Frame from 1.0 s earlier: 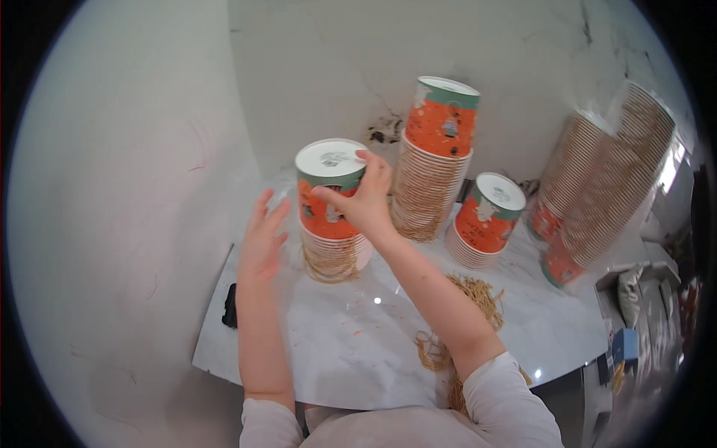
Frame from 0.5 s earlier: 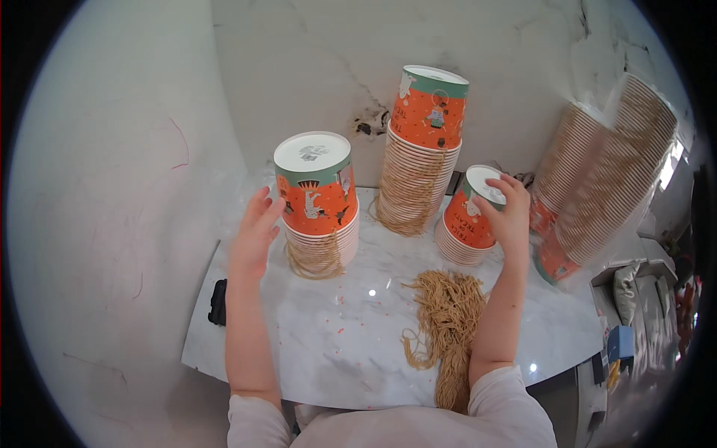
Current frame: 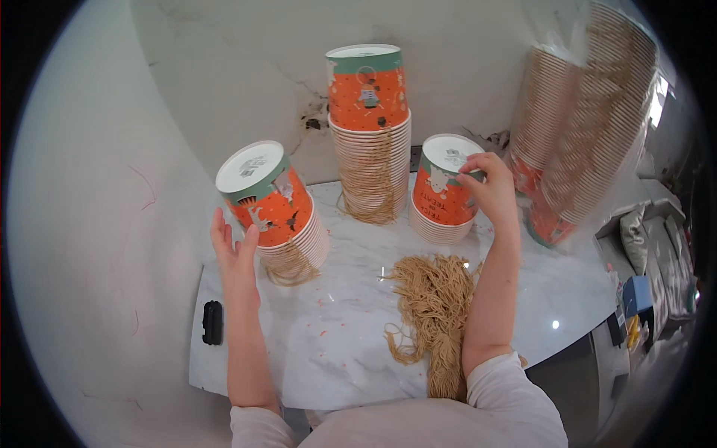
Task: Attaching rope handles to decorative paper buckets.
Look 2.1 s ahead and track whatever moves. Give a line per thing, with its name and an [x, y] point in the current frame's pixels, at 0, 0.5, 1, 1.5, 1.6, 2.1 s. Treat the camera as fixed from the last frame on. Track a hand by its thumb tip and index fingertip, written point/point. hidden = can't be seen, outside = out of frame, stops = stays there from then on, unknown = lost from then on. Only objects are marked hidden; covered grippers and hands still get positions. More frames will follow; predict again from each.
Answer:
orange and green paper bucket: [448, 181] [452, 176] [460, 130] [309, 260] [304, 266] [354, 268]
left hand: [254, 226]/[219, 210] [311, 280]/[275, 251] [340, 298]/[309, 267] [328, 315]/[320, 281] [333, 313]/[330, 289] [369, 316]/[373, 304]
right hand: [461, 179]/[465, 170] [462, 167]/[468, 162] [517, 151]/[524, 142] [380, 258]/[378, 239] [372, 266]/[372, 239] [397, 289]/[410, 257]

